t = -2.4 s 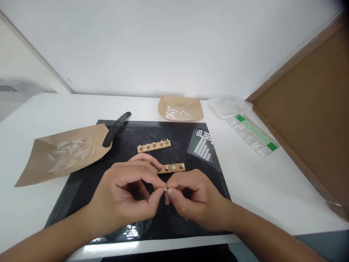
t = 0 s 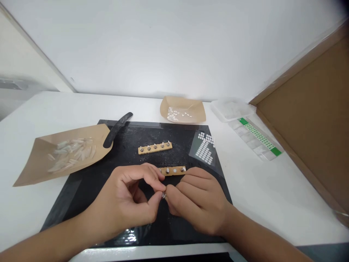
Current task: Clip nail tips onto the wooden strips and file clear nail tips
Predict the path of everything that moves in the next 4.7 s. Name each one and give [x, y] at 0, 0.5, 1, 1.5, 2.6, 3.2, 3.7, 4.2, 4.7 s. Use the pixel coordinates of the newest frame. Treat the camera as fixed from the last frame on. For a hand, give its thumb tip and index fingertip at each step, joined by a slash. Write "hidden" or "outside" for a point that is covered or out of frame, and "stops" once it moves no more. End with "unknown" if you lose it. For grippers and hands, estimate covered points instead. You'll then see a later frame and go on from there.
small metal nail tip holder: [164, 195] [164, 194] [167, 180] [165, 179] [167, 181] [167, 182] [166, 181] [171, 180] [165, 185]
left hand: [161, 196]/[164, 194] [160, 199]/[162, 194] [165, 186]/[169, 182] [162, 185]/[165, 186] [159, 184]/[170, 181] [160, 186]/[170, 184] [163, 184]/[170, 183] [163, 178]/[170, 176] [160, 188]/[166, 191]
right hand: [168, 195]/[169, 197] [168, 198]/[165, 193] [171, 183]/[166, 180] [173, 181]/[162, 176] [173, 181]/[165, 179] [174, 183]/[166, 182] [173, 184]/[164, 182] [171, 184]/[167, 183] [171, 188]/[165, 188]

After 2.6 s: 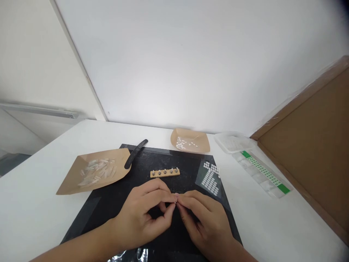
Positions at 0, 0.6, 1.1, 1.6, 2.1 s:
left hand: [170, 205]/[179, 201] [170, 207]/[180, 204] [173, 205]/[179, 204] [173, 200]/[179, 199] [170, 208]/[176, 211]
right hand: [182, 204]/[174, 201] [182, 206]/[176, 204] [181, 207]/[174, 203] [180, 206]/[177, 204] [180, 210]/[175, 209]

